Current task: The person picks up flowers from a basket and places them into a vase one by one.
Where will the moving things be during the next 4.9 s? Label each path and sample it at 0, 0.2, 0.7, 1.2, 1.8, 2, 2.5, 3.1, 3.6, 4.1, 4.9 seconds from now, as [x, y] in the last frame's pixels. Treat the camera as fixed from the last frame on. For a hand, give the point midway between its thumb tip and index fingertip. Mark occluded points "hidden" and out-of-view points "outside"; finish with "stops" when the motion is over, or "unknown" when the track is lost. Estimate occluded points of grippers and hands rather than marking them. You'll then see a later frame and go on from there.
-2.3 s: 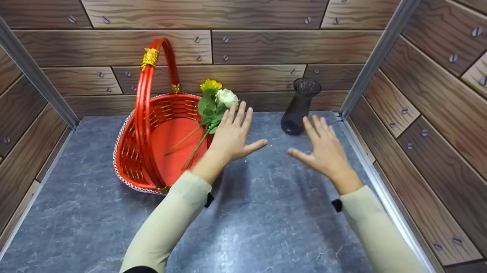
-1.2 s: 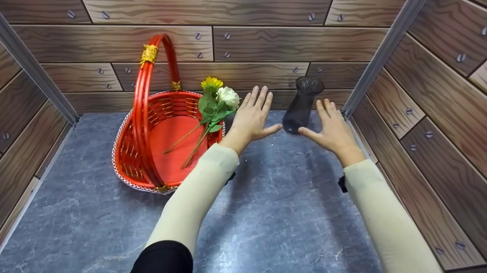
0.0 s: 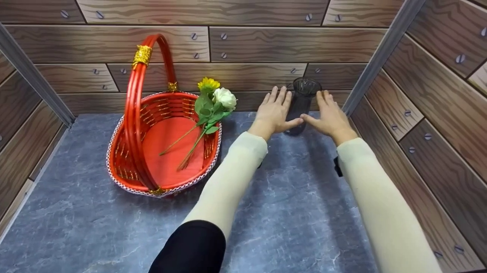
dark ribbed glass vase: [300, 106] [300, 106] [300, 106] [300, 106] [300, 106] [300, 106] [303, 106] [301, 110] [297, 114] [294, 117] [288, 118]
right hand: [315, 108] [317, 107] [321, 105] [322, 99] [318, 99] [318, 101] [318, 100] [317, 104] [313, 107] [310, 110] [306, 107]

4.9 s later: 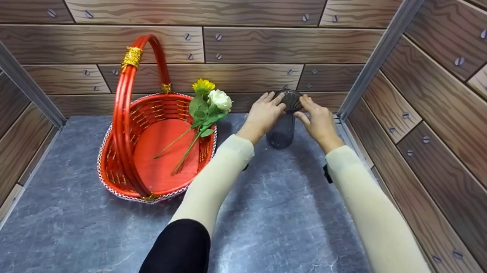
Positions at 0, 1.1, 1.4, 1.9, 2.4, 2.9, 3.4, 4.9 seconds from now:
dark ribbed glass vase: [284, 121] [278, 127] [276, 127] [273, 131] [269, 135] [265, 139] [263, 142] [255, 146]
left hand: [290, 115] [285, 110] [283, 111] [278, 115] [275, 119] [271, 123] [268, 127] [237, 105]
right hand: [303, 110] [299, 113] [297, 114] [293, 119] [291, 122] [286, 126] [284, 131] [276, 127]

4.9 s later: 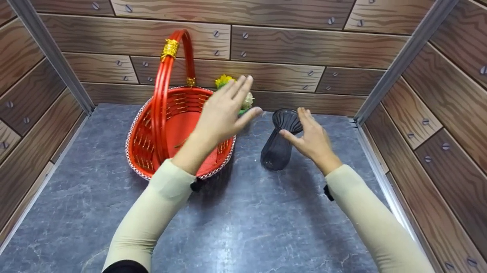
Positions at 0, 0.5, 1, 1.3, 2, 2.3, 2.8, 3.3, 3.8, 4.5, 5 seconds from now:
left hand: [264, 99] [222, 87] [141, 89] [148, 107] [159, 134] stops
right hand: [296, 124] [294, 123] [293, 123] [293, 123] [293, 123] [293, 123] [288, 122] [251, 126] [233, 127] [223, 128] [217, 128]

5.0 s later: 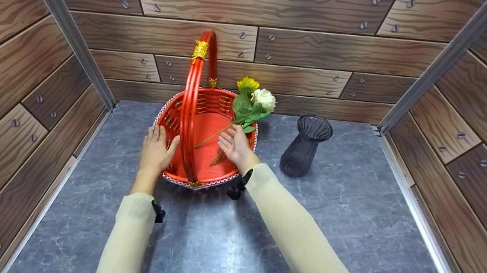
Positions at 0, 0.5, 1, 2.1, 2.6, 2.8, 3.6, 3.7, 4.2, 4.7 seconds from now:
large white rose with leafy stem: [243, 124] [243, 124] [243, 124] [235, 118] [241, 113] [243, 110] [268, 103] [272, 103] [288, 99] [306, 96]
right hand: [237, 131] [237, 134] [235, 133] [233, 129] [238, 126] [241, 125] [263, 117] [266, 116] [282, 114] [298, 111]

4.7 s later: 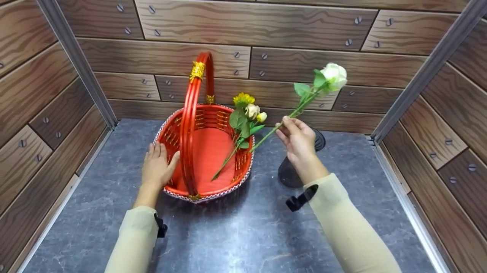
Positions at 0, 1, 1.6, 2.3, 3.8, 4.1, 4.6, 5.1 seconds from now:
large white rose with leafy stem: [298, 108] [353, 102] [362, 101] [346, 97] [309, 104] [303, 108] [294, 117] [291, 129]
right hand: [292, 123] [337, 117] [345, 117] [332, 121] [315, 129] [311, 131] [306, 138] [305, 144]

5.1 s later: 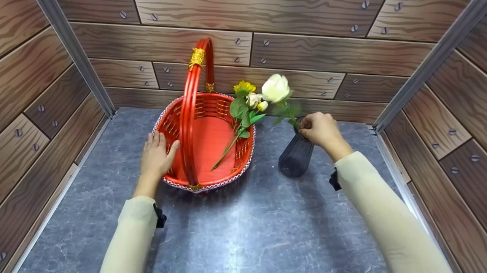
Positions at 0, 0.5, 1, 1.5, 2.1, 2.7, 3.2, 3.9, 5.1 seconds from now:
right hand: [306, 134] [313, 127] [284, 139] [251, 146] [242, 143] [244, 138] [243, 139] stops

